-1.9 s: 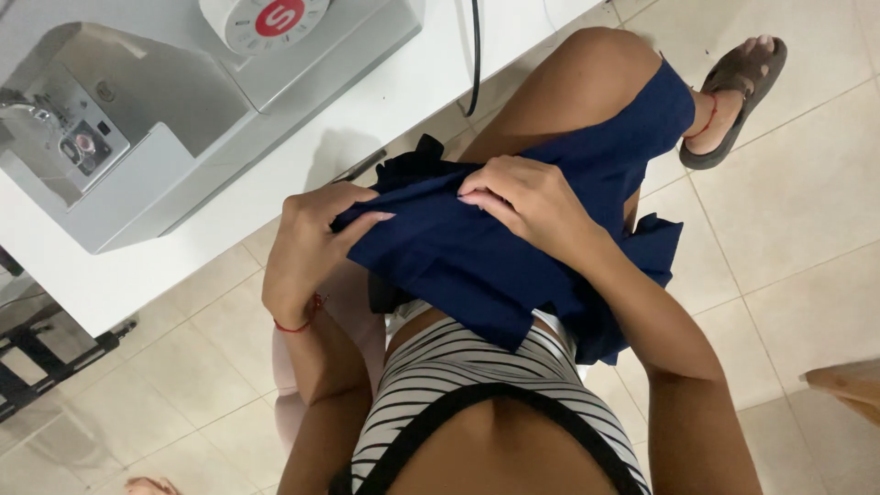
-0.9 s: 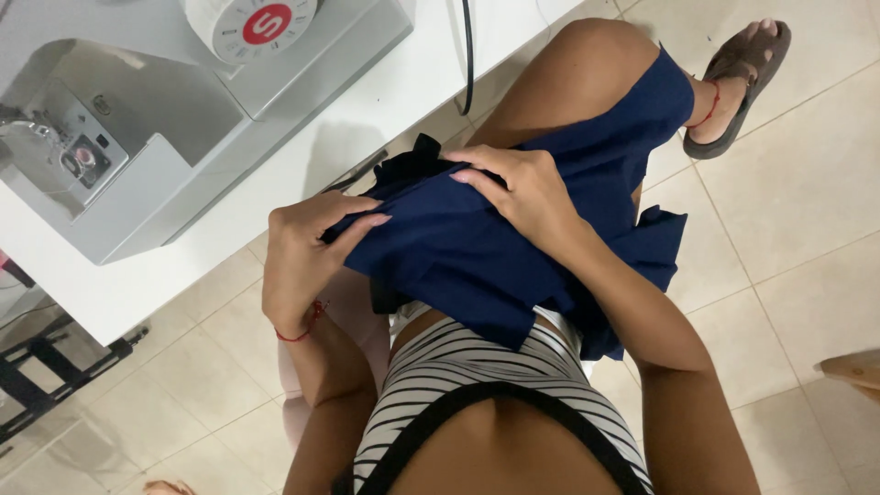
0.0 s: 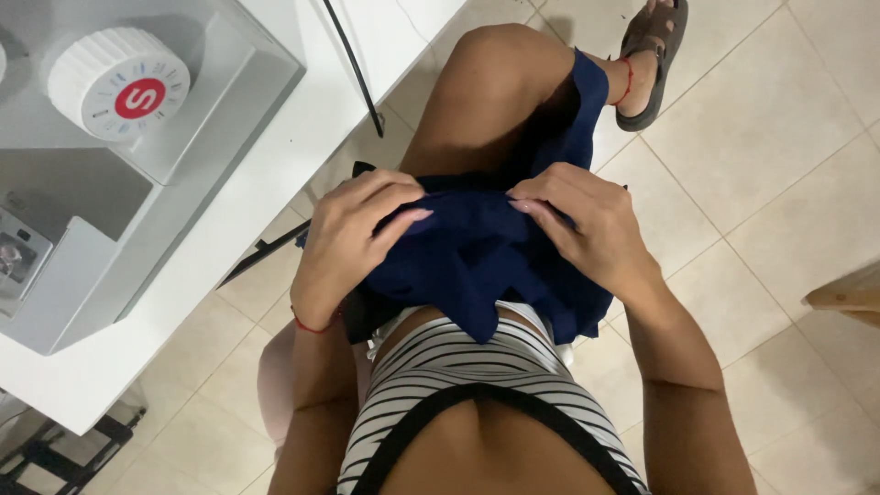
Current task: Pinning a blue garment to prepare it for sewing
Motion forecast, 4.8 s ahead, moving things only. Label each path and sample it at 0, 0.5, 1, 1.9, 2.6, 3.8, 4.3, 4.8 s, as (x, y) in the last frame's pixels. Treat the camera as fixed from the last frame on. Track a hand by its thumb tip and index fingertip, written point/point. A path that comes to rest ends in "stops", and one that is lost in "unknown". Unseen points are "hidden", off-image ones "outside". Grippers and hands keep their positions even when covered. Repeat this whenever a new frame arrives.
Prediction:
navy blue garment: (481, 247) (486, 251) (492, 249) (503, 248) (493, 249) (481, 216) (468, 216) (464, 215)
left hand: (431, 205)/(433, 196) (490, 200)/(479, 189) (483, 199)/(492, 189) (505, 205)/(493, 185) (494, 206)/(488, 195) (464, 135)/(462, 131) (460, 126)/(458, 117) (453, 124)/(455, 118)
right hand: (515, 197)/(507, 199) (537, 193)/(530, 192) (552, 177)/(547, 175) (568, 169)/(561, 171) (539, 186)/(533, 189) (489, 102)/(491, 103) outside outside

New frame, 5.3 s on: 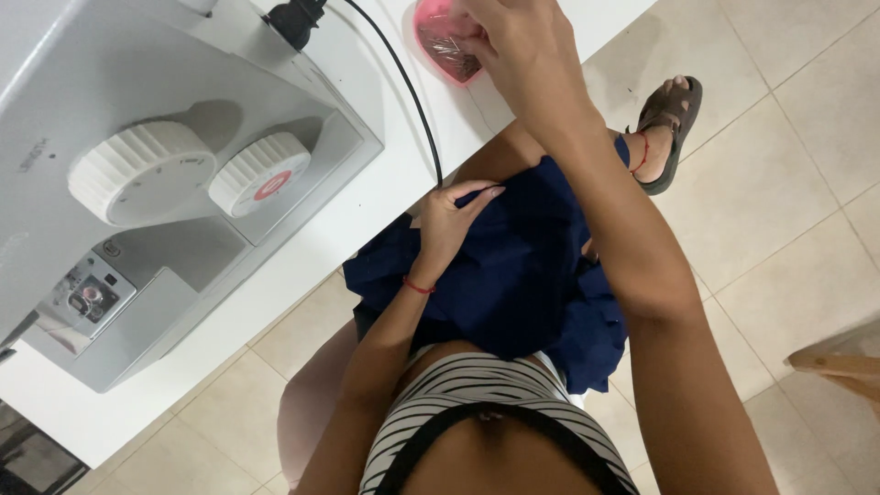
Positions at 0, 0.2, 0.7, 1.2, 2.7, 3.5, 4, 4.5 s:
navy blue garment: (502, 272) (502, 273) (504, 274) (504, 274) (520, 282) (515, 281) (531, 264) (543, 272)
metal sewing pin: hidden hidden hidden (455, 17) (496, 203) (492, 204) (507, 194) (517, 204)
left hand: (498, 192)/(499, 186) (499, 192)/(498, 186) (500, 192)/(500, 187) (500, 192)/(499, 185) (507, 192)/(509, 188) (494, 190)/(484, 171) (498, 183)/(483, 173) (505, 187)/(492, 178)
right hand: (484, 39)/(470, 29) (478, 37)/(458, 30) (479, 29)/(469, 29) (468, 20)/(463, 27) (499, 209)/(507, 214) (501, 206)/(509, 206) (580, 257)/(595, 242) (660, 345)/(671, 321)

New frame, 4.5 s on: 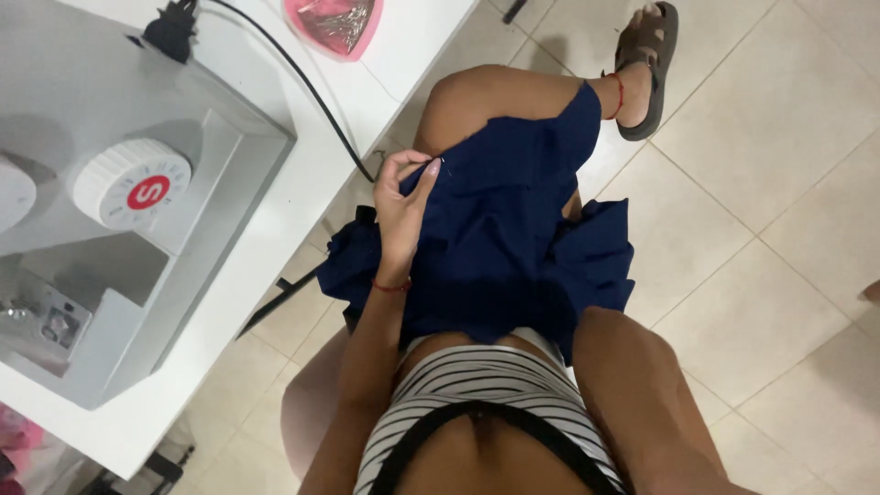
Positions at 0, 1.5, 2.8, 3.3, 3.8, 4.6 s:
navy blue garment: (491, 238) (488, 273) (473, 249) (458, 256) (453, 260) (451, 259)
left hand: (433, 157)/(418, 150) (456, 237)/(458, 223) (370, 222)/(369, 214) (366, 226)/(367, 221) stops
right hand: (631, 294)/(641, 266) (473, 274)/(440, 204) (474, 148)/(481, 141) (394, 210)/(396, 191) (383, 224)/(389, 206) (386, 218)/(392, 207)

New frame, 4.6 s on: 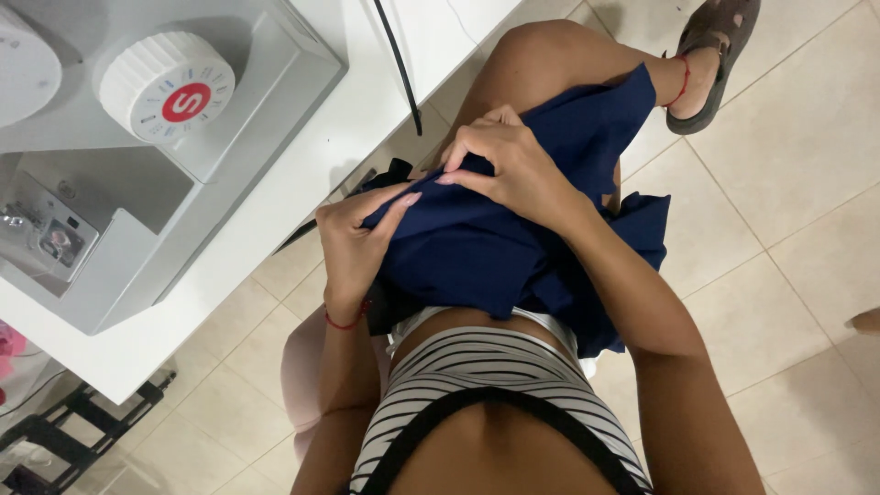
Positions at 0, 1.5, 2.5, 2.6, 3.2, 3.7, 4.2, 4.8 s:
navy blue garment: (502, 237) (517, 243) (514, 240) (515, 241) (511, 233) (501, 238) (521, 233) (522, 234)
metal sewing pin: hidden hidden hidden outside outside (442, 178) (451, 190) (446, 197)
left hand: (418, 189)/(420, 180) (457, 196)/(459, 188) (454, 189)/(456, 180) (455, 189)/(457, 182) (448, 187)/(450, 179) (439, 172)/(446, 167) (455, 175)/(462, 169) (448, 178)/(446, 172)
right hand: (437, 180)/(446, 169) outside outside outside outside (452, 178)/(464, 177) (454, 198)/(461, 201) (452, 198)/(459, 198)

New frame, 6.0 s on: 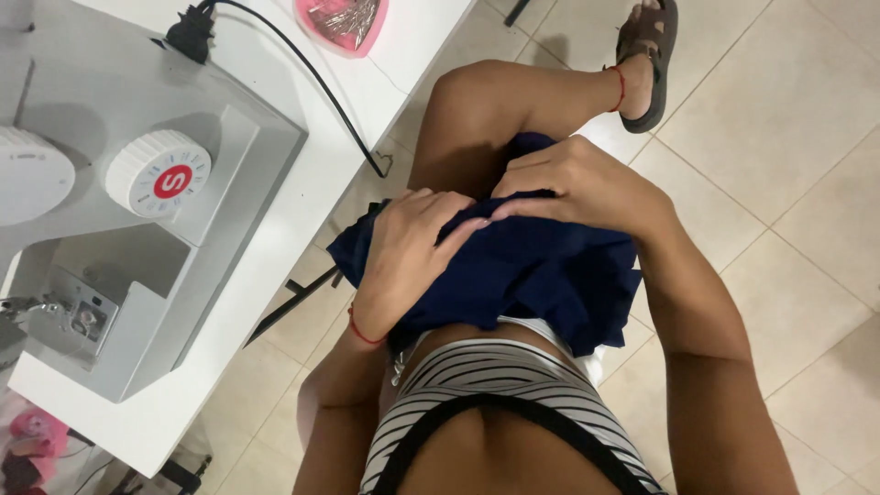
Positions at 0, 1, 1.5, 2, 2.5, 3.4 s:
navy blue garment: (502, 264) (489, 234) (480, 235) (480, 235) (480, 238) (482, 244)
left hand: (483, 221)/(473, 204) (424, 185)/(423, 191) (424, 187)/(420, 189) (425, 190)/(418, 192) (422, 188)/(418, 186) (421, 184)/(421, 178)
right hand: (499, 218)/(492, 206) (452, 163)/(455, 150) (435, 178)/(435, 160) (429, 182)/(430, 167) (428, 180)/(421, 166) (388, 30)/(387, 37)

